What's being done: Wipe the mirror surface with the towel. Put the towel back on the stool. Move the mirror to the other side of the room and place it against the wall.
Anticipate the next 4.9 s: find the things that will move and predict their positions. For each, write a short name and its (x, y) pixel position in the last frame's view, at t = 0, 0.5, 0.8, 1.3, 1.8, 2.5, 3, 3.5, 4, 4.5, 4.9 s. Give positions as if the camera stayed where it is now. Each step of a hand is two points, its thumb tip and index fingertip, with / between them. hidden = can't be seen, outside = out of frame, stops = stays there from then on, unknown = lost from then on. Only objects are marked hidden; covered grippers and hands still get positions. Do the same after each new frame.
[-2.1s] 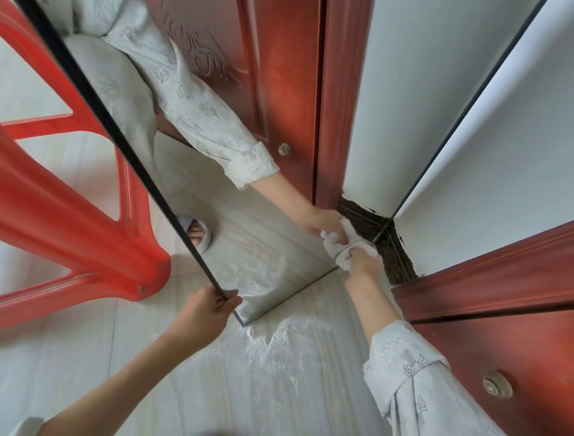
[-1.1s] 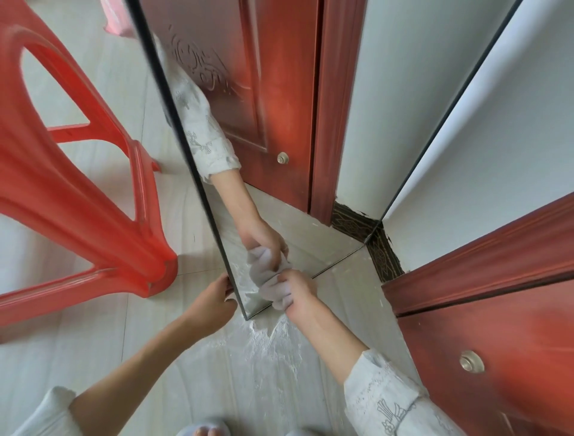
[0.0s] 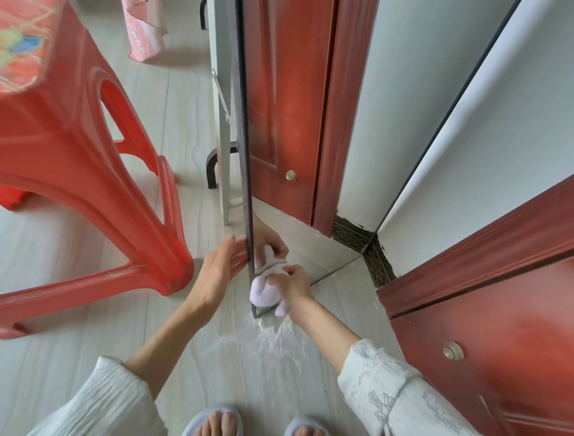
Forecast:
small white towel: (267, 290) (309, 299) (309, 310) (308, 278) outside outside hidden hidden hidden hidden hidden
black-framed standing mirror: (336, 117) outside outside outside outside outside outside outside outside outside outside
left hand: (235, 234)/(264, 240) (266, 281)/(266, 264) (303, 294)/(299, 265) (266, 232)/(285, 226) outside outside unknown
right hand: (267, 276)/(274, 269) (301, 282)/(311, 272) (285, 278)/(284, 265) (320, 199)/(278, 224) (131, 152)/(141, 165) outside unknown

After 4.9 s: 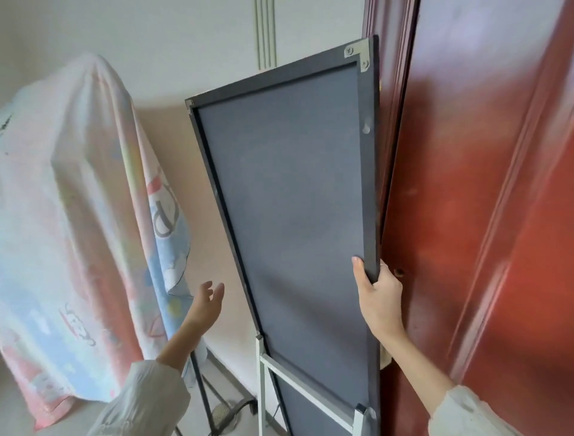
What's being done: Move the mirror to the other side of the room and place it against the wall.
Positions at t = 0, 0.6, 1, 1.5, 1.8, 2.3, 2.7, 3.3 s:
black-framed standing mirror: (303, 279) (355, 287) (348, 284) (332, 293) (294, 282) (110, 343) outside hidden
left hand: (222, 284)/(213, 282) (269, 235)/(269, 239) (276, 233)/(292, 243) (246, 263)/(255, 265) (184, 277)/(201, 278) unknown
right hand: (355, 258)/(355, 269) (441, 273)/(442, 269) (446, 271)/(447, 266) (462, 264)/(470, 281) (437, 226)/(427, 250) (240, 256)/(299, 313) outside unknown

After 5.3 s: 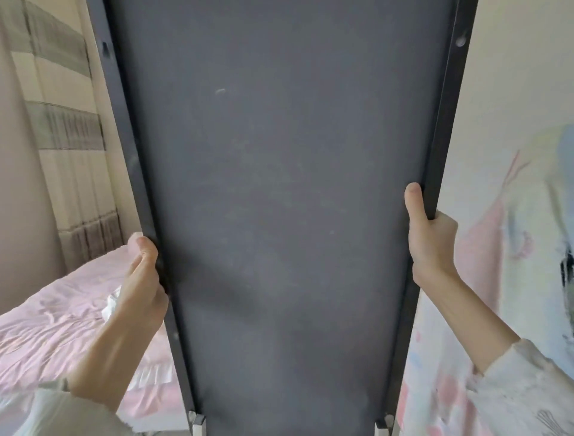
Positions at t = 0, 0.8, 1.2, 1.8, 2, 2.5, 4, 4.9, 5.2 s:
black-framed standing mirror: (287, 252) (339, 198) (339, 189) (347, 184) (349, 183) (353, 186) (355, 192) (358, 195) (359, 196)
left hand: (145, 232)/(165, 242) (287, 190)/(291, 193) (298, 182)/(304, 185) (314, 179)/(319, 183) (318, 180)/(322, 184) (325, 184)/(329, 187) (335, 192)/(339, 193) (341, 194)/(343, 195) (345, 194)/(344, 197)
right hand: (408, 182)/(438, 225) (388, 171)/(394, 187) (377, 166)/(382, 178) (377, 169)/(380, 177) (376, 169)/(379, 177) (376, 175)/(379, 181) (369, 182)/(373, 186) (365, 194)/(370, 189) (362, 192)/(368, 188)

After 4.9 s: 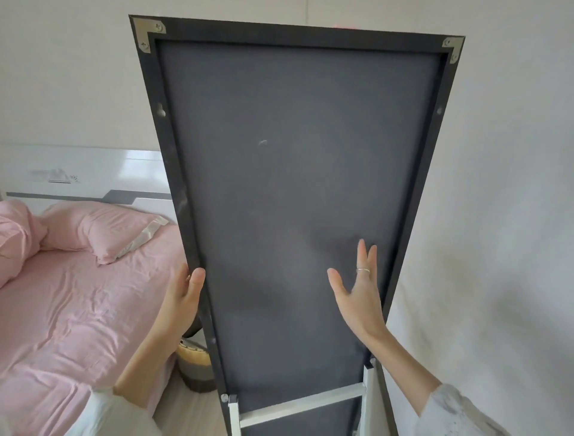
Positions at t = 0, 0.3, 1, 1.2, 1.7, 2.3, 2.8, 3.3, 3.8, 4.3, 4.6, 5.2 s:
black-framed standing mirror: (294, 274) (292, 285) (332, 345) (362, 353) (463, 409) outside outside outside outside outside outside outside
left hand: (202, 268)/(212, 273) (202, 284)/(198, 302) (271, 381)/(275, 380) (317, 393)/(323, 379) outside outside outside outside outside outside outside outside
right hand: (332, 268)/(364, 238) (315, 259)/(356, 233) (331, 313)/(366, 276) (350, 352)/(371, 296) (438, 425)/(439, 362) outside outside outside outside outside outside outside

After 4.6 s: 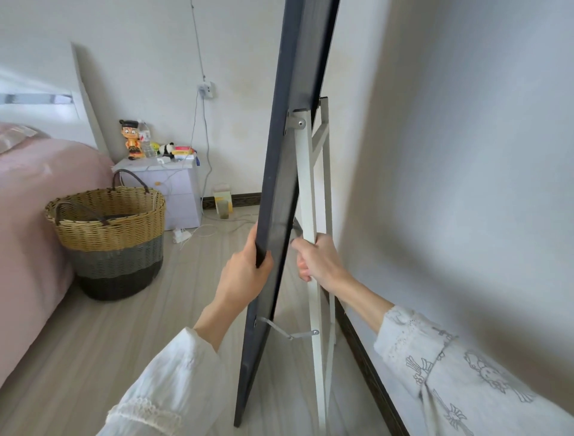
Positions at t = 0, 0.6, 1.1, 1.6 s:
black-framed standing mirror: (283, 153) (305, 144) (329, 148) (349, 161)
left hand: (269, 251)/(265, 217) (286, 250)/(278, 205) (316, 250)/(310, 204) (349, 255)/(345, 205)
right hand: (296, 246)/(311, 250) (320, 242)/(335, 250) (348, 235)/(368, 243) (375, 233)/(391, 237)

